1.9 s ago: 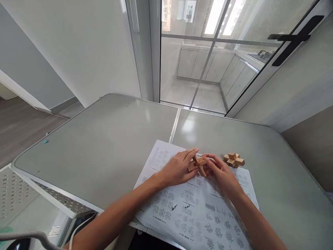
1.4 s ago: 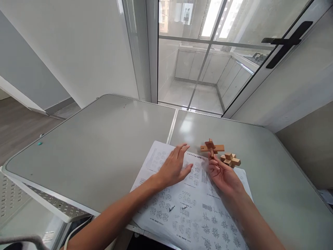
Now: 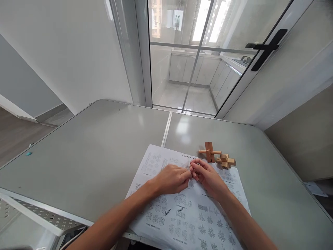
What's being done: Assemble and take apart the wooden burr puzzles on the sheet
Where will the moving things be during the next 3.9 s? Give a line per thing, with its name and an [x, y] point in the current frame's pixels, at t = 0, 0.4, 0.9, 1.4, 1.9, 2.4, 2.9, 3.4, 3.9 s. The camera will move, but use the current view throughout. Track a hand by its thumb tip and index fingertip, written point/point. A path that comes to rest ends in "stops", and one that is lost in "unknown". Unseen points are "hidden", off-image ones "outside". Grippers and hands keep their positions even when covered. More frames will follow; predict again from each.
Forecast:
light wooden burr puzzle: [226, 161] [226, 161] [226, 161] [226, 161] [226, 161] [223, 156] [220, 152] [227, 154] [190, 163]
left hand: [186, 178]/[187, 181] [185, 177]/[186, 180] [182, 176]/[187, 180] [182, 175]/[186, 179] [183, 173]/[187, 178] [184, 174]/[187, 178] [184, 175]/[187, 178] [184, 175]/[188, 178] [186, 167]/[188, 163]
right hand: [192, 163]/[192, 166] [192, 162]/[190, 165] [191, 161]/[189, 164] [189, 160]/[187, 163] [206, 154]/[203, 154] [219, 146]/[217, 145] [214, 147]/[217, 145] [221, 149]/[222, 148] [191, 166]/[187, 162]

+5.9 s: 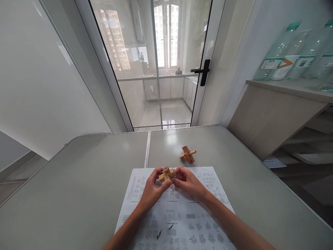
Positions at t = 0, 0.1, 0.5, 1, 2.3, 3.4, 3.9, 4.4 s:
light wooden burr puzzle: [167, 174] [167, 174] [167, 181] [163, 177] [173, 184] [170, 179] [171, 180] hidden
left hand: [171, 180]/[167, 170] [171, 180]/[168, 171] [173, 186]/[171, 187] [165, 174]/[171, 175] [173, 189]/[177, 190] [172, 183]/[172, 189] [170, 182]/[172, 184] [157, 172]/[160, 173]
right hand: [171, 179]/[174, 179] [171, 180]/[172, 177] [172, 179]/[171, 176] [170, 180]/[168, 176] [179, 183]/[168, 179] [176, 178]/[168, 177] [176, 177]/[167, 175] [188, 173]/[178, 171]

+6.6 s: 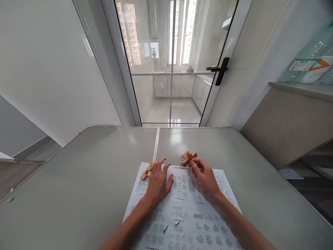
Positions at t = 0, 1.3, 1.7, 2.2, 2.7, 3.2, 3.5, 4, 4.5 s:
reddish wooden cross puzzle: [189, 158] [179, 175] [181, 178] [177, 174] [176, 172] [178, 170] [179, 173] [180, 174] [179, 178]
left hand: [171, 174]/[172, 166] [186, 191]/[181, 166] [184, 188]/[182, 172] [177, 182]/[177, 164] [174, 181]/[178, 163] [174, 179]/[176, 162] [178, 179]/[178, 169] [178, 176]/[179, 176] [186, 195]/[177, 163]
right hand: [191, 162]/[190, 163] [183, 176]/[176, 172] [184, 173]/[181, 170] [184, 173]/[183, 175] [182, 173]/[184, 177] [184, 172]/[183, 176] [184, 175]/[182, 175] [190, 166]/[184, 167] [184, 172]/[184, 178]

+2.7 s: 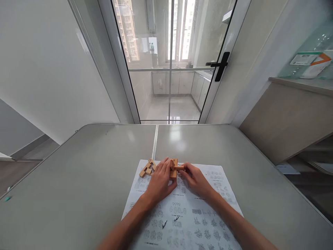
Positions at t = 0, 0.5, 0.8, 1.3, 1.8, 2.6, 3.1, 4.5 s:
reddish slotted wooden plate: hidden hidden hidden hidden hidden hidden [184, 158] [174, 172]
left hand: [173, 177]/[176, 160] [173, 176]/[175, 159] [176, 176]/[177, 166] [176, 173]/[177, 173] [185, 191]/[176, 160] [185, 188]/[181, 166] [176, 173]/[176, 177] [179, 183]/[175, 158]
right hand: [181, 170]/[183, 174] [183, 169]/[182, 173] [182, 171]/[180, 172] [188, 163]/[183, 164] [183, 169]/[182, 175] [186, 166]/[186, 171] [193, 157]/[193, 162] [202, 152]/[200, 158]

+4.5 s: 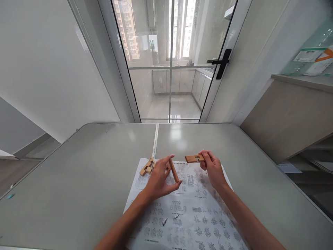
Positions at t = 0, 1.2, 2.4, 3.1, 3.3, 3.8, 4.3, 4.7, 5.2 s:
light notched wooden block: [152, 162] [152, 162] [152, 162] [152, 162] [150, 161] [146, 159] [143, 158] [138, 154] [180, 175]
reddish slotted wooden plate: [166, 169] hidden [155, 166] stops
reddish slotted wooden plate: [174, 171] [169, 165] [163, 166] stops
reddish slotted wooden plate: [194, 158] [177, 175] [168, 169] stops
left hand: [179, 181]/[175, 157] [182, 186]/[185, 177] [180, 186]/[182, 188] [179, 181]/[181, 183] [166, 166]/[168, 162] [150, 158]/[146, 153] [147, 156]/[145, 156] [144, 152]/[140, 153] [177, 177]/[175, 173]
right hand: [202, 150]/[200, 157] [187, 161]/[188, 168] [182, 171]/[183, 177] [181, 171]/[182, 177] [182, 171]/[182, 176] [182, 171]/[182, 176] [182, 171]/[182, 176] [182, 171]/[182, 176] [183, 164]/[183, 170]

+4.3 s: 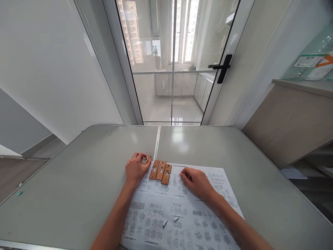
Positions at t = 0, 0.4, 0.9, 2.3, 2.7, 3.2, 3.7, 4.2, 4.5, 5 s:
light notched wooden block: [141, 168] [141, 168] [141, 168] [141, 168] [141, 168] [141, 168] [141, 168] [191, 190] [189, 184] [194, 176]
light notched wooden block: hidden hidden hidden hidden [165, 165] [171, 162] [182, 180] [180, 181] [177, 181] [177, 179]
light notched wooden block: [145, 160] [140, 156] [178, 177] [182, 171] [181, 168] [184, 166] [187, 169] [185, 170] [185, 170] [181, 168]
left hand: [149, 158]/[146, 158] [146, 154]/[142, 155] [177, 179]/[176, 176] [171, 174]/[167, 184] [163, 161]/[170, 162] [173, 166]/[176, 158] [179, 178]/[185, 168] [179, 177]/[186, 170] [179, 173]/[178, 169] [173, 167]/[173, 164]
right hand: [183, 174]/[183, 179] [183, 173]/[183, 179] [184, 167]/[184, 173] [182, 175]/[180, 169] [182, 171]/[180, 167] [183, 170]/[182, 167] [187, 166]/[190, 170] [185, 196]/[190, 187] [187, 191]/[185, 183] [187, 170]/[184, 164]

